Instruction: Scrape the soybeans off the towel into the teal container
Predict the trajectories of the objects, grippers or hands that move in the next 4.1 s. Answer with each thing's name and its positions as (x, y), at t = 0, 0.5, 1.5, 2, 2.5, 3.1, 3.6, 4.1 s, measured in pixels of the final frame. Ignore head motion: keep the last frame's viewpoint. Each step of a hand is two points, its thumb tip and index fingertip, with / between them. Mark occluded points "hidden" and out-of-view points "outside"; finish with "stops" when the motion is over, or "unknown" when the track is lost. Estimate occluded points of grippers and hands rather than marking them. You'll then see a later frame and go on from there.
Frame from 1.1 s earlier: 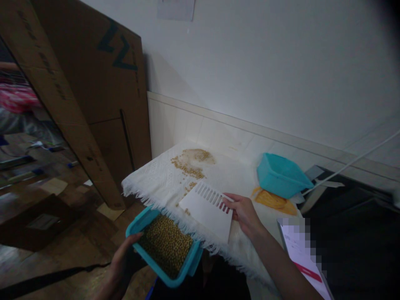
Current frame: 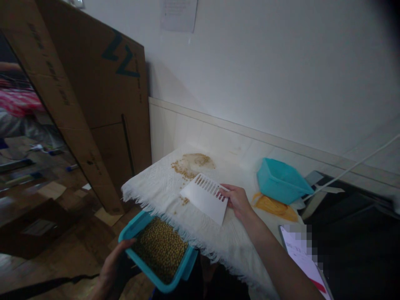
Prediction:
white slotted plastic scraper: (206, 197) (201, 201) (213, 184) (205, 189) (193, 189) (219, 201) (211, 218) (206, 200)
loose soybeans: (185, 199) (182, 205) (193, 190) (190, 195) (188, 196) (186, 204) (183, 212) (179, 203)
right hand: (217, 190)/(217, 186) (214, 193)/(213, 188) (225, 183)/(223, 178) (219, 190)/(214, 184) (209, 193)/(201, 188) (230, 192)/(231, 189) (223, 209)/(221, 204) (219, 194)/(219, 190)

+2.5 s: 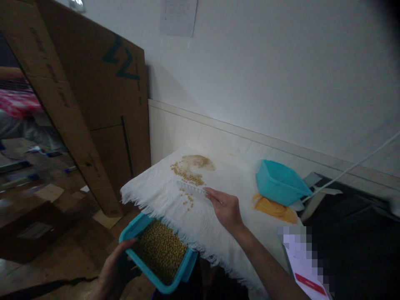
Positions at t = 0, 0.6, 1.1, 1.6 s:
white slotted plastic scraper: (193, 191) (219, 203) (210, 220) (206, 202)
loose soybeans: (188, 198) (186, 206) (183, 215) (178, 205)
right hand: (208, 195)/(201, 190) (230, 194)/(231, 191) (222, 211)/(221, 206) (218, 196)/(218, 192)

